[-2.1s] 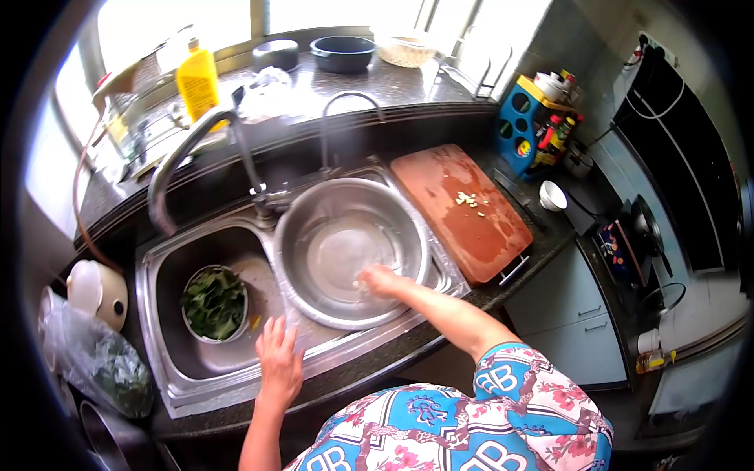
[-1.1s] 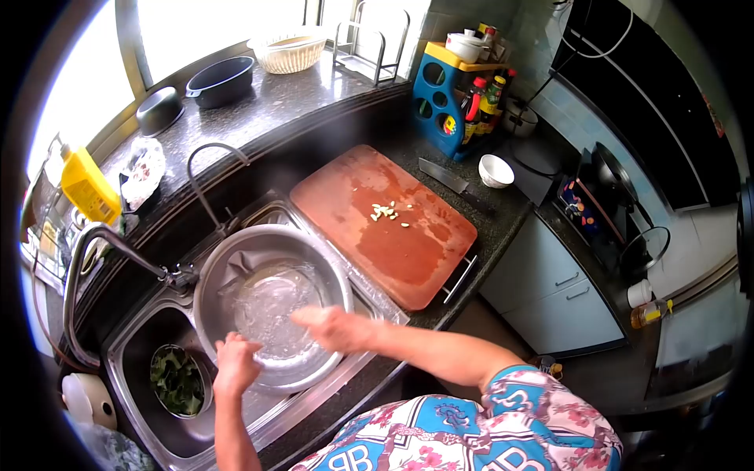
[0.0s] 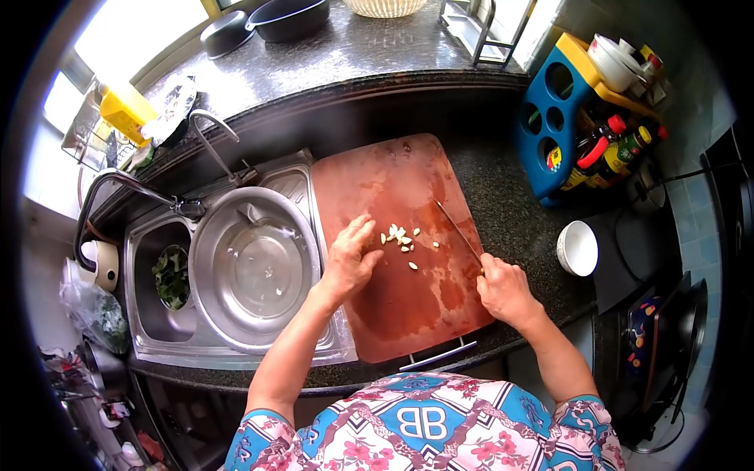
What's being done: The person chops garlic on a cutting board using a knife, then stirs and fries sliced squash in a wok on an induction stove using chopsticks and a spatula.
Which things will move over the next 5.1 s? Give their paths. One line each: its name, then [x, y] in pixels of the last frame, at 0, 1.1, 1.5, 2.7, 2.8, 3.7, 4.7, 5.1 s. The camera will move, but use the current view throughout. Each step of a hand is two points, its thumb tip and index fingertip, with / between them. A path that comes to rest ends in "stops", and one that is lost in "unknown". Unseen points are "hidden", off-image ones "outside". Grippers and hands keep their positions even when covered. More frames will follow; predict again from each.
cleaver with black handle: [464, 237] [425, 237] [435, 222] [400, 226] [404, 224] [393, 220] [388, 219] [381, 216]
left hand: [379, 250]/[376, 219] [351, 256]/[348, 244] [395, 240]/[387, 230] [393, 228]/[392, 229] [391, 229]/[393, 229] [387, 229]/[389, 226] stops
right hand: [483, 274]/[488, 267] [461, 244]/[463, 241] [460, 248]/[462, 242] [435, 248]/[434, 246] [436, 245]/[437, 242] [427, 244]/[424, 240] [423, 242]/[421, 239] [415, 240]/[414, 236]

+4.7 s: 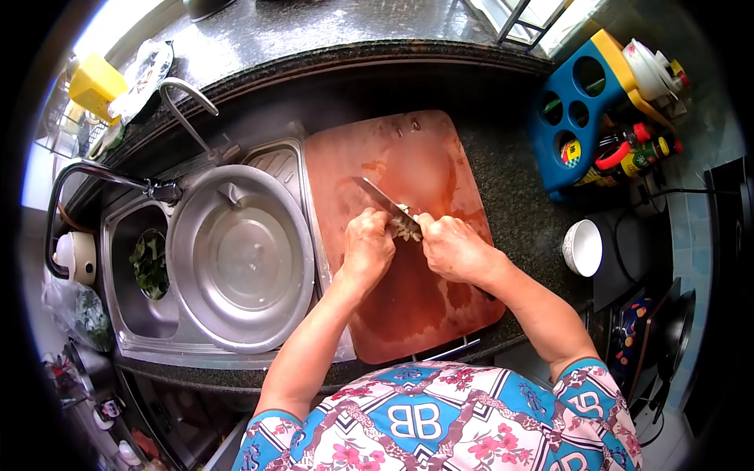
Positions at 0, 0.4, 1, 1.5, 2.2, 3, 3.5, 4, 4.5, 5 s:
cleaver with black handle: [395, 210] [386, 205] [392, 209] [394, 207] [385, 218] [376, 208] [387, 212] [387, 215] [391, 215] [384, 219]
left hand: [388, 225]/[393, 218] [388, 225]/[390, 221] [386, 226]/[388, 222] [385, 239]/[382, 234] [384, 239]/[388, 234] [385, 237]/[389, 234] [390, 238]/[391, 235] [390, 242]/[392, 237] [387, 240]/[388, 234] [385, 237]/[388, 236]
right hand: [435, 239]/[433, 235] [426, 236]/[425, 230] [428, 236]/[426, 230] [426, 239]/[429, 234] [429, 245]/[428, 241] [416, 230]/[413, 223] [425, 239]/[423, 229] [424, 244]/[425, 235] [429, 244]/[430, 237] [423, 246]/[422, 243]

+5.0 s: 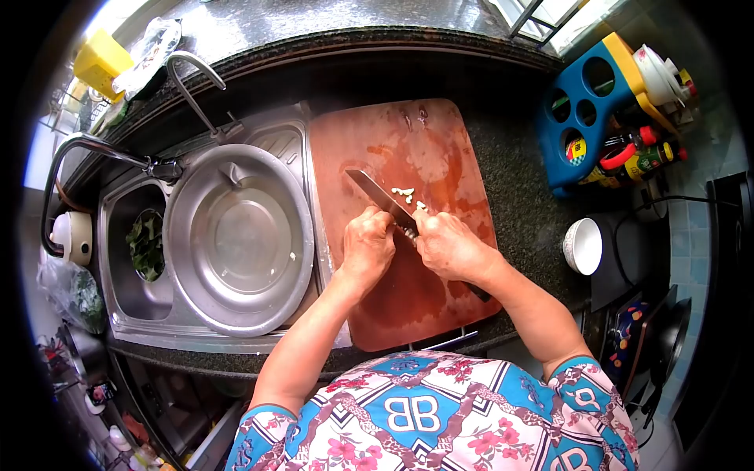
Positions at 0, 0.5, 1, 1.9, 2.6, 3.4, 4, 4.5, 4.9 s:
cleaver with black handle: [388, 203] [389, 200] [434, 184] [409, 187] [400, 179] [401, 182] [419, 180] [406, 198] [396, 194]
garlic pieces: [406, 224] [405, 224] [416, 212] [421, 210] [418, 211] [416, 215] [408, 214] stops
left hand: [388, 222]/[391, 221] [388, 223]/[390, 220] [403, 194]/[398, 186] [404, 205]/[403, 203] [405, 204]/[404, 205] [401, 206]/[403, 202] [379, 204]/[380, 198] [385, 213]/[384, 203] [392, 215]/[391, 208]
right hand: [427, 232]/[425, 229] [419, 230]/[420, 221] [459, 218]/[461, 213] [447, 218]/[449, 215] [434, 211]/[438, 207] [434, 217]/[439, 213] [453, 209]/[454, 204] [444, 231]/[444, 223] [434, 225]/[437, 220]

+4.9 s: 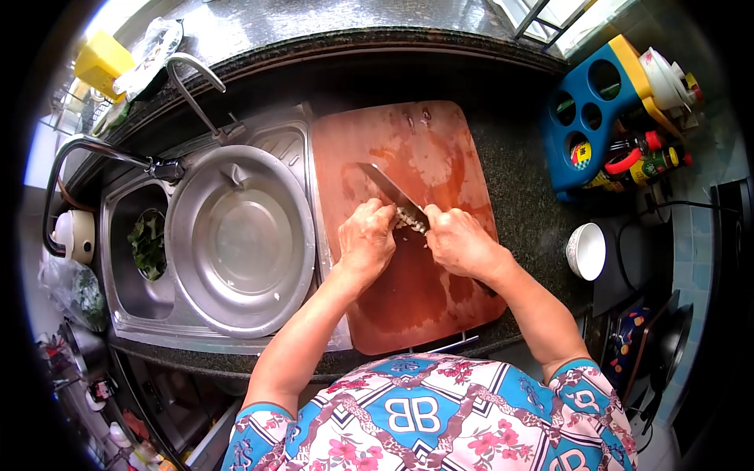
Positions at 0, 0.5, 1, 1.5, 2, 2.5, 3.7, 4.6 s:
cleaver with black handle: [398, 198] [409, 190] [445, 197] [447, 203] [456, 200] [434, 249] [425, 252] [465, 220]
left hand: [393, 218]/[393, 212] [388, 223]/[393, 218] [411, 261]/[436, 236] [410, 256]/[439, 229] [383, 217]/[383, 210] [406, 235]/[390, 210] [422, 221]/[397, 206] [392, 209]/[400, 196]
right hand: [435, 229]/[439, 225] [439, 226]/[438, 219] [447, 240]/[444, 226] [457, 253]/[449, 236] [481, 266]/[468, 226] [480, 274]/[471, 262] [466, 272]/[461, 264] [495, 259]/[495, 247]

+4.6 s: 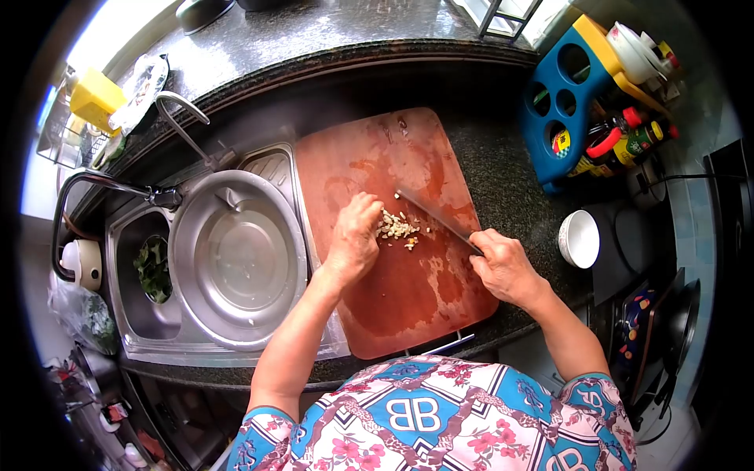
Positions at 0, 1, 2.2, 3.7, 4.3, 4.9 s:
cleaver with black handle: [444, 220] [471, 241] [375, 249] hidden hidden hidden
left hand: [373, 217]/[379, 205] [362, 250]/[363, 255] [366, 328]/[364, 318] outside [159, 453]/[157, 456] [156, 450]/[157, 453]
right hand: [478, 255]/[476, 244] [468, 272]/[469, 266] [382, 268]/[369, 257] [143, 422]/[142, 424] [80, 392]/[74, 384] unknown

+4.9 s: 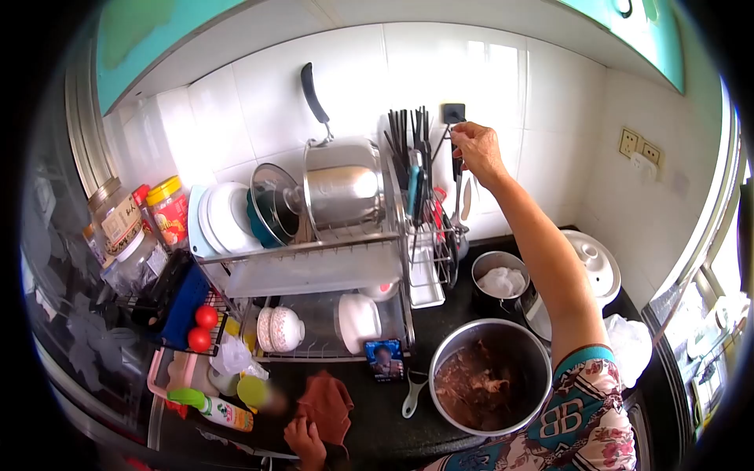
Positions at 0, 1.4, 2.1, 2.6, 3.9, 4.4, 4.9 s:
pair of long dark chopsticks: [441, 144] [497, 456] hidden hidden hidden hidden hidden
right hand: [451, 134]/[451, 132] [525, 398]/[532, 382] outside unknown

